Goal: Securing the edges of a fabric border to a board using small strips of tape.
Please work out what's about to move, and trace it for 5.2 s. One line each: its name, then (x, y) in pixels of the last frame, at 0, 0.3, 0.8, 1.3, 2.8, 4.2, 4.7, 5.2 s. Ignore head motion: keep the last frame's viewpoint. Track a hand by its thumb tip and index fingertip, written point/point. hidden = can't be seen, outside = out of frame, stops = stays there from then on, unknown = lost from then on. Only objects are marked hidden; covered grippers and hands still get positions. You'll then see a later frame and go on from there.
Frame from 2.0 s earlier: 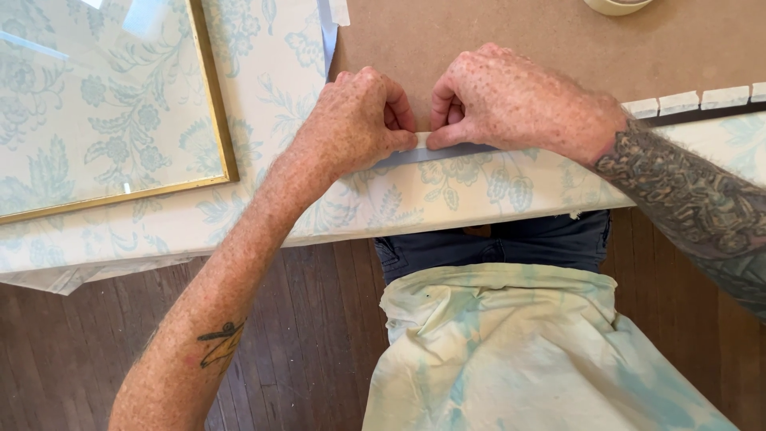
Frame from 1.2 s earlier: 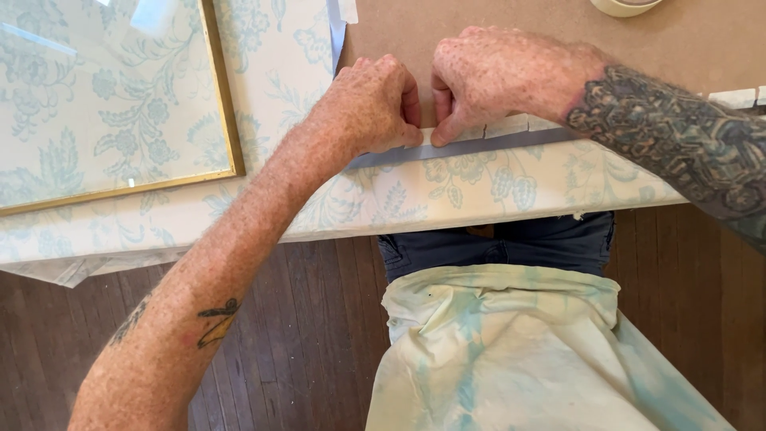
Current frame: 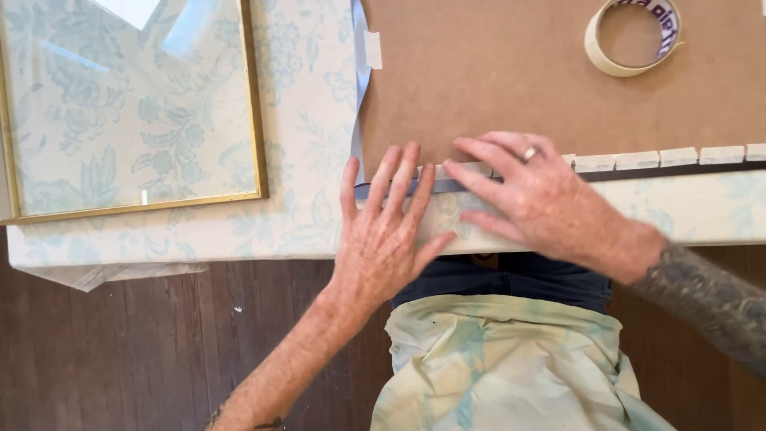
roll of masking tape: (632, 35) (632, 35) (632, 35) outside outside (590, 88) stops
small strip of masking tape: hidden hidden hidden hidden outside (406, 183) (393, 181) (399, 181)
left hand: (458, 233)/(429, 165) (453, 231)/(427, 164) (453, 202)/(433, 168) (624, 100)/(675, 26) (737, 67)/(744, 63) (399, 200)/(397, 166) (388, 173)/(391, 145) (384, 173)/(390, 146)
right hand: (466, 222)/(452, 163) (456, 223)/(447, 174) (477, 199)/(473, 162) (692, 79)/(738, 5) (735, 66)/(754, 53) (422, 190)/(417, 182) (402, 179)/(402, 165) (403, 174)/(417, 173)

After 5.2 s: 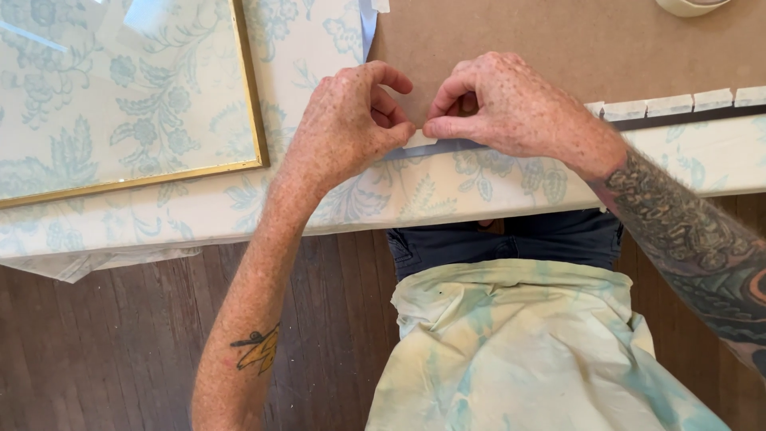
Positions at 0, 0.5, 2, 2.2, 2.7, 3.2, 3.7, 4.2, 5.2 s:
left hand: (404, 130)/(409, 100) (396, 130)/(407, 102) (395, 131)/(408, 106) (401, 135)/(410, 105) (390, 141)/(411, 109) (412, 141)/(408, 137) (410, 138)/(403, 144) (410, 136)/(399, 142) (397, 135)/(399, 143)

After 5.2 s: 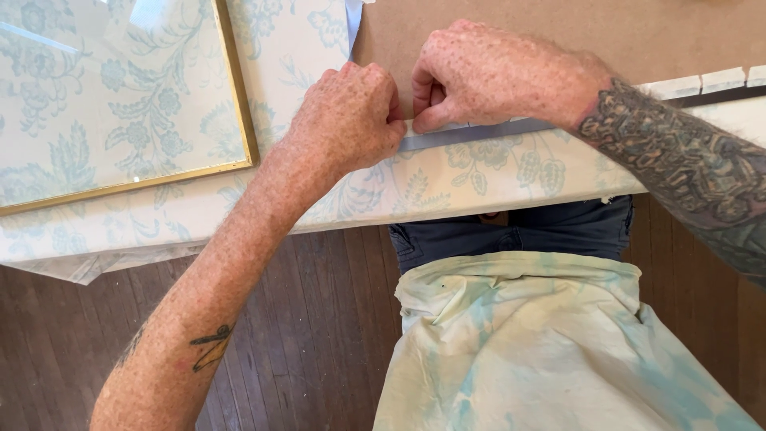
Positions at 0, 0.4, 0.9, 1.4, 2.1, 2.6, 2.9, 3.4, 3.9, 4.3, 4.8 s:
left hand: (387, 125)/(389, 133) (387, 123)/(382, 125) (391, 124)/(384, 122) (386, 128)/(376, 124) (400, 141)/(356, 108) (434, 182)/(415, 124) (566, 269)/(563, 170) (689, 39)/outside outside outside outside
right hand: (424, 125)/(434, 126) (426, 126)/(433, 126) (423, 130)/(429, 124) (426, 131)/(431, 127) (426, 139)/(435, 99) (516, 126)/(515, 114) (691, 58)/(696, 34) outside outside outside outside

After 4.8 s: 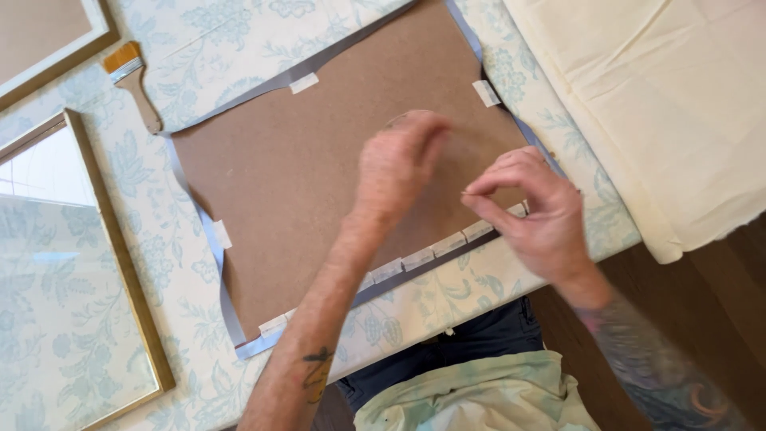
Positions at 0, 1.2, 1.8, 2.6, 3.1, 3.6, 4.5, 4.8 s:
roll of masking tape: (407, 121) (250, 309) stops
small strip of masking tape: (466, 194) (236, 352) (243, 345) (251, 342) stops
left hand: (443, 136)/(449, 121) (223, 355)/(219, 340) (240, 343)/(221, 326) (242, 338)/(243, 315) (242, 338)/(246, 312) (245, 337)/(246, 313) (248, 340)/(243, 318) (240, 348)/(245, 332)
right hand: (462, 199)/(469, 189) (245, 350)/(242, 331) (245, 339)/(247, 326) (245, 344)/(246, 325) (245, 345)/(243, 327) (246, 348)/(246, 330) (253, 345)/(242, 333) (263, 343)/(238, 337)

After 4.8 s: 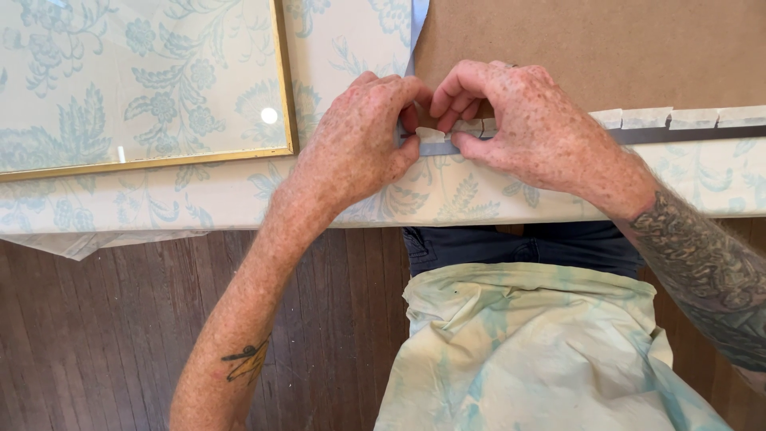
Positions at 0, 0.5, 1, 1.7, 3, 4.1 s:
left hand: (406, 141)/(423, 121) (427, 138)/(419, 137) (423, 136)/(421, 135) (427, 136)/(423, 136) (418, 138)/(420, 122) (416, 140)/(417, 108)
right hand: (463, 141)/(437, 118) (451, 138)/(447, 126) (439, 140)/(450, 134) (442, 138)/(451, 136) (446, 132)/(451, 136) (448, 132)/(452, 134)

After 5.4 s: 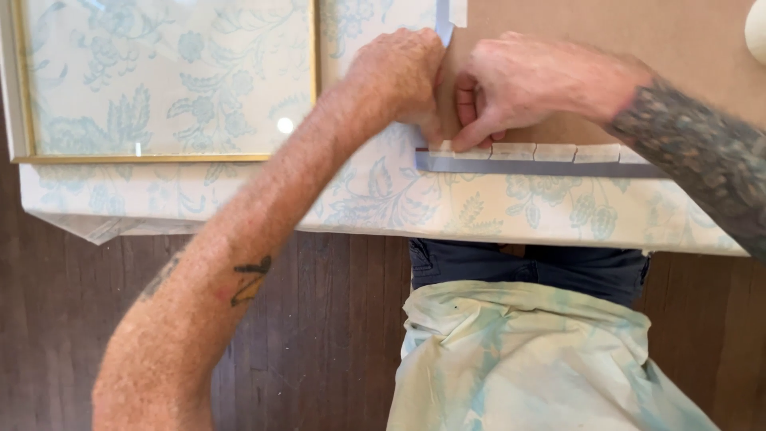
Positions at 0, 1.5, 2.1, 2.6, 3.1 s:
left hand: (437, 154)/(427, 97) (512, 208)/(453, 160) (508, 205)/(453, 157) (499, 193)/(459, 156) (524, 196)/(486, 147)
right hand: (458, 153)/(477, 139) (462, 138)/(448, 134) (463, 136)/(442, 123) (498, 144)/(477, 123) (658, 169)/(638, 132)

